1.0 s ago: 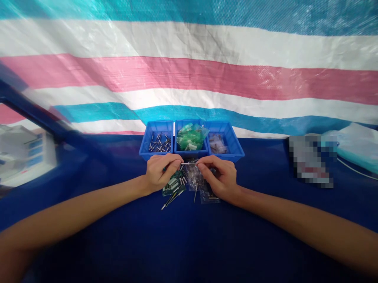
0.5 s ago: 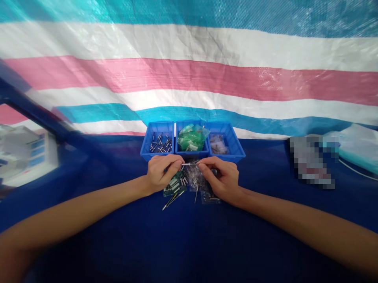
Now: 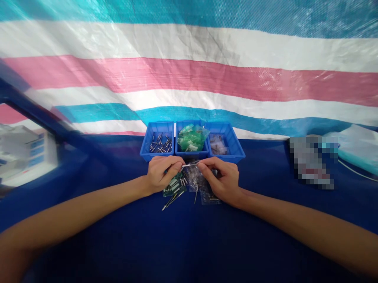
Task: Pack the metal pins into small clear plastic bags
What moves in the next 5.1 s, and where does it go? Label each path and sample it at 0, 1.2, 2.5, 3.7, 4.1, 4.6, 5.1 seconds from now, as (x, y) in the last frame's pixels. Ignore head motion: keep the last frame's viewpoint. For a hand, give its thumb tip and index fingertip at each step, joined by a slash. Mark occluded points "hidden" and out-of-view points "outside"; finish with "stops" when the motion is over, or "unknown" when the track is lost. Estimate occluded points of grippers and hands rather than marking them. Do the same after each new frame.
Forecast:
left hand: (180, 163)/(185, 166) (179, 166)/(187, 166) (182, 166)/(185, 172) (182, 165)/(187, 167) (183, 166)/(187, 169) (184, 169)/(187, 171) (184, 170)/(186, 172)
right hand: (201, 164)/(199, 169) (198, 168)/(197, 174) (197, 169)/(191, 170) (196, 173)/(193, 173) stops

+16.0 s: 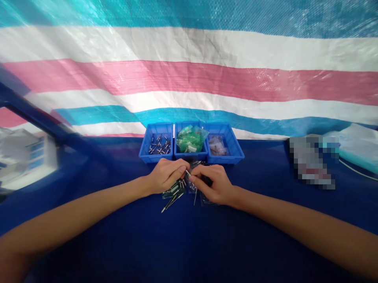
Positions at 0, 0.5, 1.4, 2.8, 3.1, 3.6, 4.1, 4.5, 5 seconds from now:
left hand: (185, 168)/(189, 172) (185, 168)/(189, 172) (185, 168)/(189, 172) (184, 168)/(188, 171) (184, 167)/(188, 172) (185, 169)/(184, 174) (185, 172)/(185, 171) (166, 137)/(166, 140) (184, 165)/(186, 164)
right hand: (191, 178)/(194, 185) (191, 177)/(193, 184) (191, 177)/(193, 184) (190, 177)/(193, 184) (190, 175)/(192, 183) (193, 171)/(193, 174) (192, 170)/(193, 177) (194, 171)/(193, 178) (201, 166)/(197, 173)

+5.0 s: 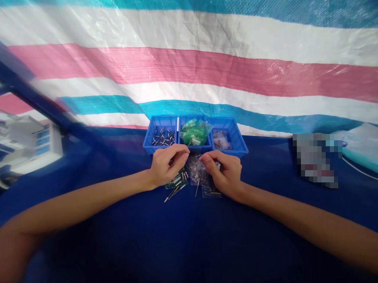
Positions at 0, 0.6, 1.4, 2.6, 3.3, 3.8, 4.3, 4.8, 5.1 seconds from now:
small clear plastic bag: hidden hidden (194, 154) (194, 159) (196, 162) (195, 162) (193, 163) (194, 159) (194, 159)
left hand: (188, 155)/(190, 155) (184, 154)/(183, 161) (190, 155)/(191, 149) (192, 162)/(192, 160) (192, 163)/(192, 161) (191, 163)/(192, 162) (187, 164)/(190, 164) (189, 162)/(193, 161) (190, 161)/(193, 160)
right hand: (205, 157)/(200, 164) (207, 170)/(218, 169) (203, 155)/(195, 155) (198, 163)/(196, 163) stops

